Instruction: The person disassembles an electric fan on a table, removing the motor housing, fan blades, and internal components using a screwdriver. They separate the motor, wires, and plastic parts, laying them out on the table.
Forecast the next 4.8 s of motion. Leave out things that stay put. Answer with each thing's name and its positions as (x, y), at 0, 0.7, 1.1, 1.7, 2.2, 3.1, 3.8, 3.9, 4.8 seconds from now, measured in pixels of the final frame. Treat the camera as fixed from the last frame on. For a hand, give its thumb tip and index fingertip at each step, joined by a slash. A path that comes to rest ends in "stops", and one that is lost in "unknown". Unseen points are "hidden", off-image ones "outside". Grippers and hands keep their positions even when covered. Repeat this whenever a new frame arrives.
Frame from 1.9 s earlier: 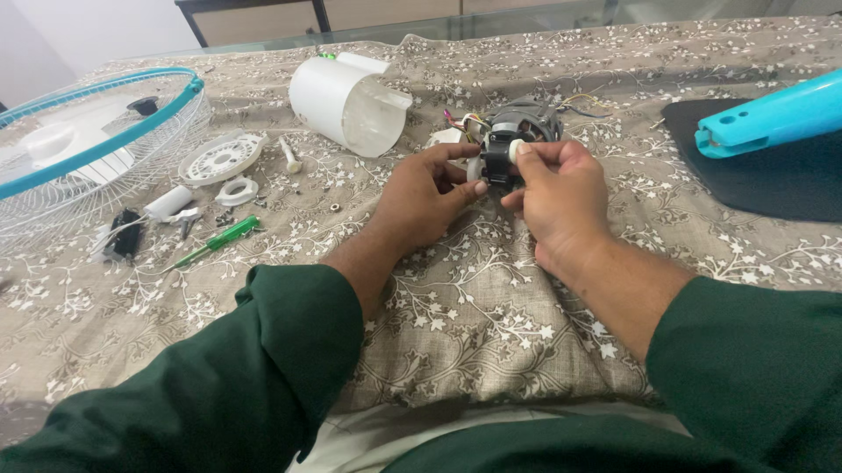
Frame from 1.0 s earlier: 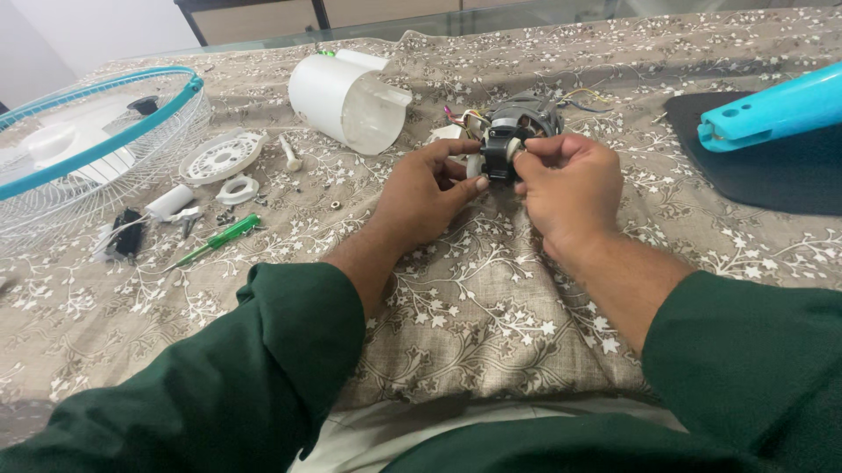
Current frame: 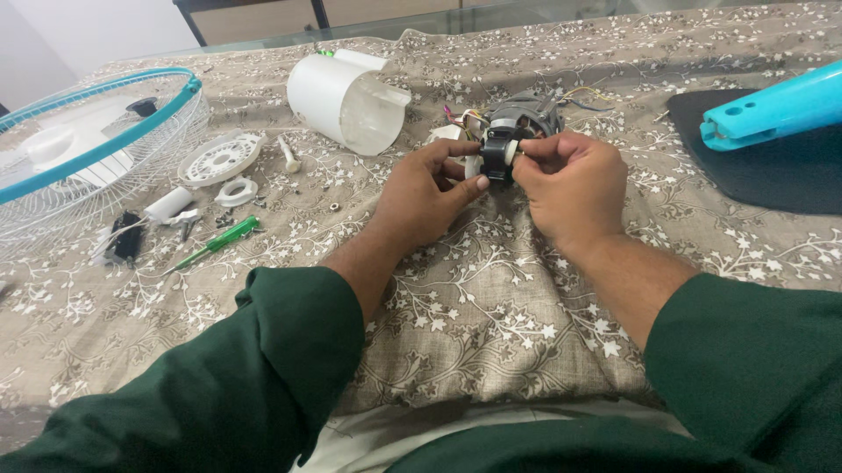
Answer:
left hand: (483, 186)/(477, 149) (483, 186)/(475, 152) (484, 184)/(473, 150) (484, 185)/(474, 151) (484, 183)/(469, 148) (481, 187)/(462, 141) (416, 164)/(408, 152) (360, 185)/(350, 170) (454, 141)/(450, 148)
right hand: (516, 157)/(522, 151) (516, 159)/(523, 155) (518, 165)/(521, 156) (509, 164)/(509, 151) (508, 162)/(508, 156) stops

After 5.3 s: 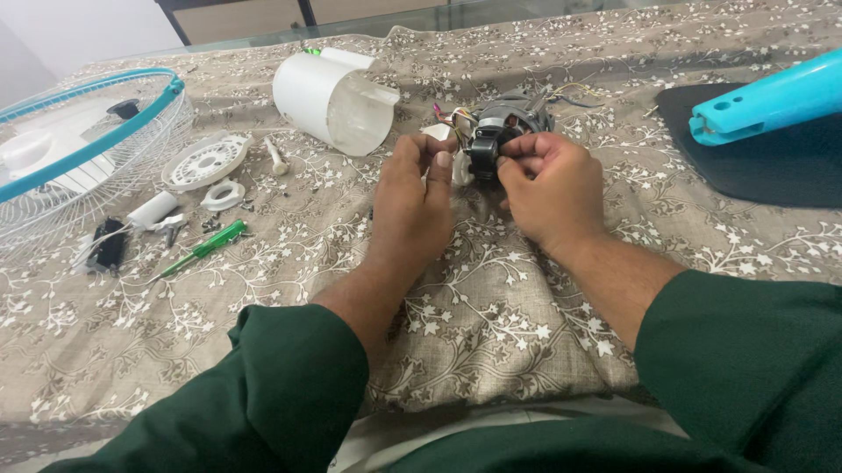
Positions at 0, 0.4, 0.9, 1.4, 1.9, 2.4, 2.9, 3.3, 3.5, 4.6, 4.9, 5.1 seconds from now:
small white plastic knob with bolt: hidden hidden (496, 151) (504, 156) (503, 146) (501, 150) (505, 154) (522, 150) (514, 172) (483, 222) (478, 234) (478, 233)
left hand: (441, 156)/(439, 153) (448, 162)/(449, 155) (444, 155)/(453, 154) (443, 154)/(451, 153) (447, 156)/(452, 155) (448, 156)/(454, 153) (444, 153)/(450, 154) (454, 151)/(450, 158) (507, 179)/(501, 178) (480, 213)/(476, 233) (479, 215)/(471, 244) (479, 216)/(480, 242)
right hand: (502, 162)/(504, 158) (503, 160)/(502, 158) (500, 159)/(504, 157) (505, 159)/(513, 150) (499, 161)/(511, 153) (494, 164)/(508, 130) (499, 166)/(517, 157) (528, 156)/(541, 159) (519, 180)/(522, 185) (498, 229)/(483, 214) (487, 241)/(478, 223) (486, 238)/(479, 227)

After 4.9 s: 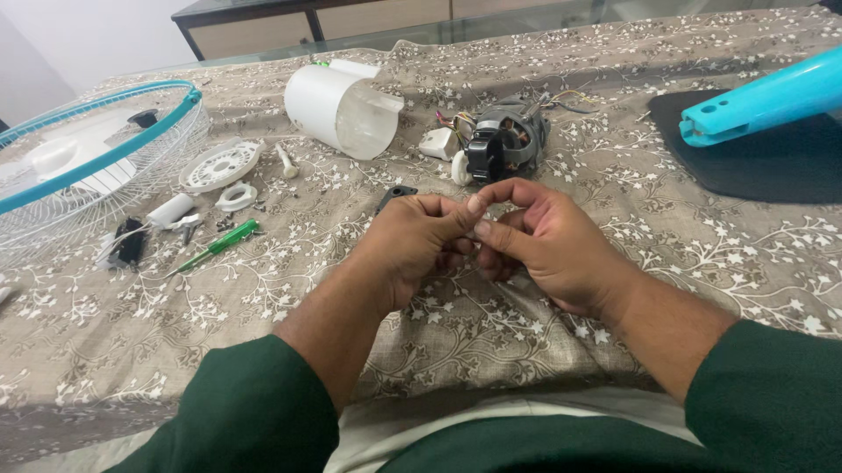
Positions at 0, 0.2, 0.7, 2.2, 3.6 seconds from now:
small white plastic knob with bolt: (476, 219) (476, 219) (481, 227) (457, 140) (461, 151)
left hand: (477, 202)/(470, 229) (477, 203)/(478, 228) (479, 215)/(485, 229) (451, 140)/(458, 138) (470, 167)/(459, 140)
right hand: (484, 225)/(476, 210) (483, 223)/(477, 213) (490, 224)/(485, 220) (518, 181)/(510, 192) (502, 193)/(493, 169)

